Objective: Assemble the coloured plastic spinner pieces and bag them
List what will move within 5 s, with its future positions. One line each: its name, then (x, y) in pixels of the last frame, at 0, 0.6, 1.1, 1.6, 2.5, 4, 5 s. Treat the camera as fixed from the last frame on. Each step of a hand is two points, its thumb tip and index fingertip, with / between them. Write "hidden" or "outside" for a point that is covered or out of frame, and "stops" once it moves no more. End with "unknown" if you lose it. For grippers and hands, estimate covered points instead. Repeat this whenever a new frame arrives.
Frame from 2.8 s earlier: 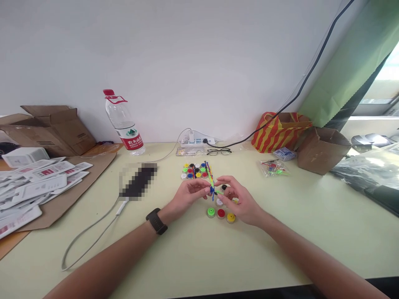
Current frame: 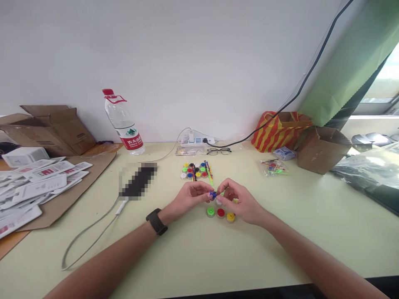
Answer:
blue spinner with stick: (213, 195) (211, 189) (215, 195) (213, 194) (215, 194) (249, 172) hidden
left hand: (213, 196)/(215, 193) (211, 190)/(211, 187) (213, 197)/(214, 193) (212, 195)/(213, 191) (213, 198)/(214, 192) (223, 218)/(223, 211) (221, 221)/(225, 203)
right hand: (219, 196)/(221, 195) (232, 178)/(232, 186) (218, 198)/(221, 194) (225, 192)/(226, 173) (219, 200)/(214, 191) (251, 176)/(255, 183) (239, 182)/(240, 182)

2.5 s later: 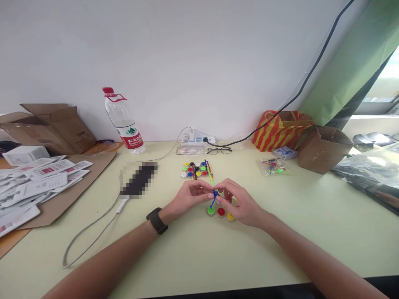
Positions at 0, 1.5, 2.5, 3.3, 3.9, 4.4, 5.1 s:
blue spinner with stick: (215, 194) (249, 171) hidden (251, 176) stops
white spinner disc: (219, 201) (219, 201) (219, 200) (215, 201) (212, 195) stops
white plastic stick: hidden (238, 200) (238, 200) (234, 199) (232, 198) (231, 191) (228, 190)
left hand: (213, 197)/(214, 192) (223, 217)/(223, 210) (221, 220)/(225, 202) (217, 205)/(222, 203) (214, 197)/(218, 193) (214, 197)/(217, 191) (219, 201)/(220, 192)
right hand: (219, 199)/(214, 190) (251, 175)/(255, 182) (239, 181)/(241, 181) (230, 199)/(228, 201) (244, 200)/(241, 202) (238, 193)/(235, 194) (226, 192)/(226, 189)

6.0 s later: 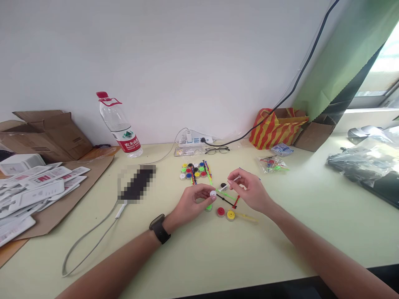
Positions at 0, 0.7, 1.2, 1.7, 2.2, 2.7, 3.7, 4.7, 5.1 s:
white plastic stick: (228, 184) (222, 194) (221, 195) (219, 196) (216, 196) (216, 195) (217, 192) (218, 199) (216, 194)
right hand: (228, 181)/(230, 183) (219, 195)/(220, 195) (219, 197)/(219, 198) (220, 197)/(219, 198) (224, 190)/(221, 186) (221, 200)/(224, 168) (221, 198)/(219, 189) (220, 198)/(221, 190) (225, 188)/(225, 188)

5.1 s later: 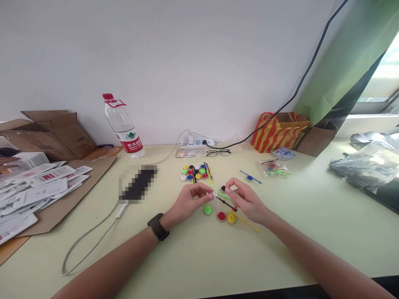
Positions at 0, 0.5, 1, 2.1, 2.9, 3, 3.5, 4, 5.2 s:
left hand: (214, 197)/(214, 195) (215, 197)/(214, 195) (215, 196)/(214, 195) (214, 197)/(214, 195) (214, 196)/(213, 197) (215, 197)/(213, 197) (217, 201)/(220, 196) (214, 194)/(215, 194) (219, 203)/(220, 197)
right hand: (226, 190)/(226, 191) (221, 200)/(221, 195) (225, 192)/(225, 184) (222, 202)/(218, 190) (223, 194)/(222, 188) (221, 199)/(220, 190) (223, 198)/(219, 196) (229, 195)/(224, 178) (232, 187)/(230, 171)

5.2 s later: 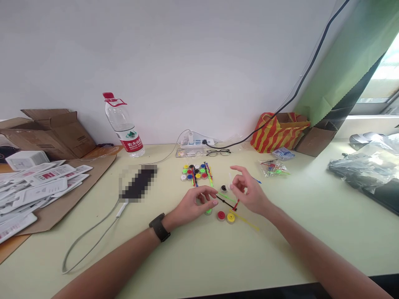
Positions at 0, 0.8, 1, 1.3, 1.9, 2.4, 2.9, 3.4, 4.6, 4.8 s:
red spinner disc: (221, 215) (220, 214) (218, 208) (217, 201) (209, 191) (213, 194) (214, 195) (213, 195) (214, 197) (216, 197)
red plastic stick: (237, 203) (235, 205) (237, 200) (239, 199) (221, 191) (219, 195) (219, 195) (217, 195) (212, 202) (220, 199)
left hand: (219, 203)/(219, 196) (223, 221)/(226, 216) (221, 214)/(224, 210) (219, 207)/(222, 203) (214, 197)/(214, 189) (218, 208)/(219, 193) (216, 204)/(220, 193) (218, 201)/(218, 194) (214, 196)/(213, 200) (216, 201)/(215, 196)
right hand: (232, 187)/(230, 170) (231, 195)/(230, 197) (237, 194)/(234, 196) (242, 202)/(241, 202) (226, 190)/(227, 193) (222, 191)/(220, 196) (219, 196)/(220, 198) (218, 196)/(217, 198) (220, 193)/(218, 195) (223, 190)/(220, 185)

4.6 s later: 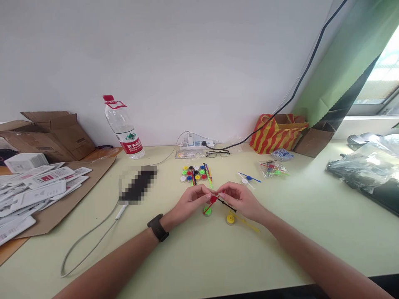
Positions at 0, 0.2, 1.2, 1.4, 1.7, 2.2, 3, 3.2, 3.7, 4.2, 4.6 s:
red plastic stick: (211, 203) (219, 200) (216, 195) stops
right hand: (219, 195)/(218, 196) (222, 191)/(220, 186) (223, 196)/(223, 189) (220, 202)/(219, 194) (223, 199)/(221, 192) (221, 199)/(219, 188) (226, 195)/(227, 178) (225, 192)/(223, 194) (219, 203)/(221, 200) (225, 194)/(225, 176) (224, 193)/(222, 186)

